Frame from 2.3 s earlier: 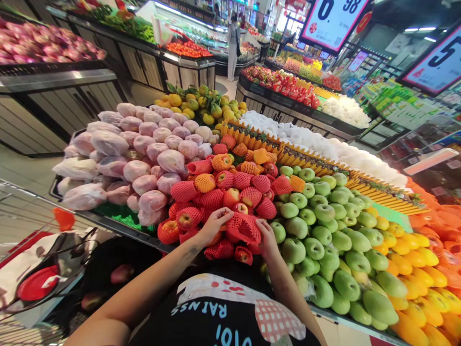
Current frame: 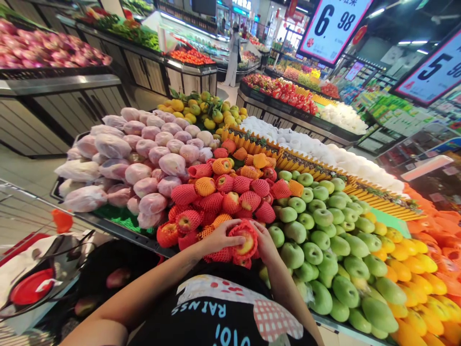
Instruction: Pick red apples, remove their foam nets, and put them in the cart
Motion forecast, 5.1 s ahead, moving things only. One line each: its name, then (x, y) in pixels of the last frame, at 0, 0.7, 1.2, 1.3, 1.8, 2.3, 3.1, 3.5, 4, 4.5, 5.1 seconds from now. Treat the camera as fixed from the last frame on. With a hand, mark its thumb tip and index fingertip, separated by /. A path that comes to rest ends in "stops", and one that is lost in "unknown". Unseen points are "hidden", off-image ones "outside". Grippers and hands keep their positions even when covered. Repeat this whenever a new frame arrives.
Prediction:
red-yellow apple: (245, 243) (259, 231) (241, 157) (238, 144) (243, 149) (229, 144) (229, 144) (229, 144) (229, 144) hidden hidden
red foam net: (244, 237) (253, 230) (242, 157) (238, 144) (244, 150) (229, 144) (229, 144) (229, 144) (229, 144) hidden hidden
yellow-green apple: hidden hidden hidden hidden hidden hidden (245, 206) (241, 218) stops
red foam net: (281, 189) (281, 189) (281, 189) (281, 189) (281, 189) (281, 189) (281, 189) (280, 190) (285, 183) (251, 253) (228, 283)
left hand: (246, 240)/(247, 224) (251, 253)/(253, 214) (240, 169)/(238, 152) (238, 156)/(236, 142) (236, 165)/(241, 148) (232, 171)/(231, 158) (243, 215)/(248, 200) (239, 228)/(246, 208) (236, 225)/(244, 209) (247, 254)/(245, 243) (219, 285)/(217, 284)
right hand: (252, 221)/(249, 225) (250, 243)/(258, 224) (274, 232)/(273, 217) (280, 233)/(278, 219) (280, 236)/(280, 224) (268, 225)/(272, 214) (272, 202)/(279, 194) (276, 203)/(277, 203) (283, 196)/(283, 191) (251, 257)/(260, 255) (234, 287)/(233, 270)

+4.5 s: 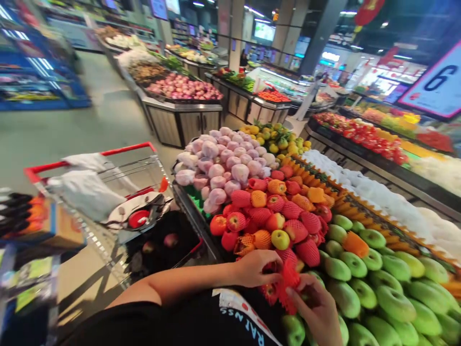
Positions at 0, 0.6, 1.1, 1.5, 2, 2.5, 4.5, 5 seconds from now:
yellow-green apple: (280, 239) (280, 239) (280, 239) (280, 239) (280, 239) (280, 239) (287, 247) (284, 191)
red foam net: (287, 284) (256, 300) (269, 320) outside (275, 294) (257, 266) (284, 250) (282, 196)
left hand: (284, 281)/(283, 270) (252, 293)/(247, 293) (267, 313)/(264, 308) (302, 342)/(287, 328) (266, 257)/(259, 262) (256, 263)/(255, 264) (282, 251)/(291, 231) (286, 201)/(282, 185)
right hand: (289, 287)/(297, 291) (261, 309)/(263, 289) (271, 345)/(271, 332) outside/(292, 314) (292, 324)/(287, 302) (275, 255)/(271, 258) unknown

